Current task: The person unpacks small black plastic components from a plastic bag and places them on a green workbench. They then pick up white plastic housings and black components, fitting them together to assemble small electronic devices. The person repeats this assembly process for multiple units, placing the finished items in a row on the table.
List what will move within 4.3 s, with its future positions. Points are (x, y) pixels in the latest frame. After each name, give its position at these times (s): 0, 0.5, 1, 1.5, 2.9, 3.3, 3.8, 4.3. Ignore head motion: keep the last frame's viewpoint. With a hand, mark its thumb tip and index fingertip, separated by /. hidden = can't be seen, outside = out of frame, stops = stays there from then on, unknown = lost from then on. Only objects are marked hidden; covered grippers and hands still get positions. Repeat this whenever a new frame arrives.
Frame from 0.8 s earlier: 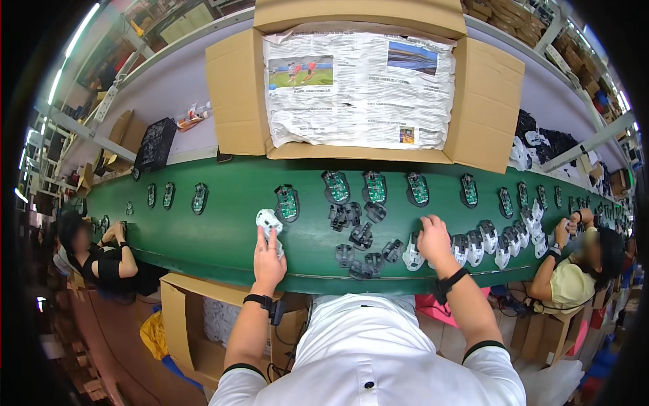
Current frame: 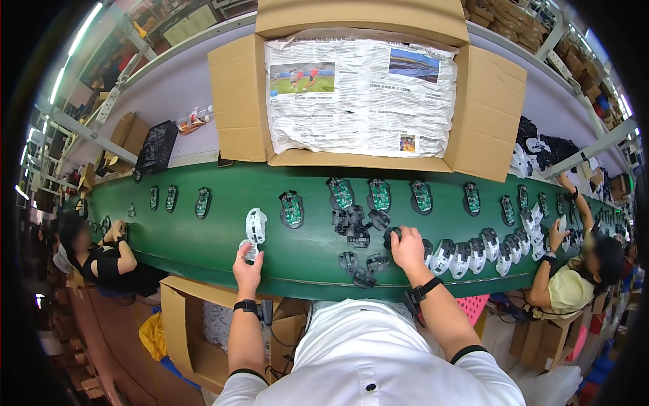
white mouse housing: (248, 251) (304, 243) (348, 249) (356, 274) (400, 253) stops
white mouse housing: (256, 224) (256, 224) (256, 224) (256, 224) (256, 224) (270, 223) (260, 244) (329, 260)
black plastic component: (391, 239) (391, 243) (363, 254) (365, 270) (403, 245) stops
black plastic component: (378, 219) (378, 219) (378, 219) (378, 219) (395, 222) (364, 243) (370, 242) (356, 250)
left hand: (258, 250)/(244, 241) (307, 240)/(300, 227) (350, 256)/(346, 232) (376, 287)/(359, 238) (317, 268)/(325, 251) (266, 241)/(284, 224) (268, 246)/(252, 243) (345, 263)/(338, 244)
right hand: (392, 236)/(398, 229) (383, 249)/(394, 229) (363, 275)/(366, 237) (361, 285)/(361, 250) (396, 232)/(404, 218) (374, 244)/(369, 234) (366, 244)/(377, 231) (353, 270)/(361, 235)

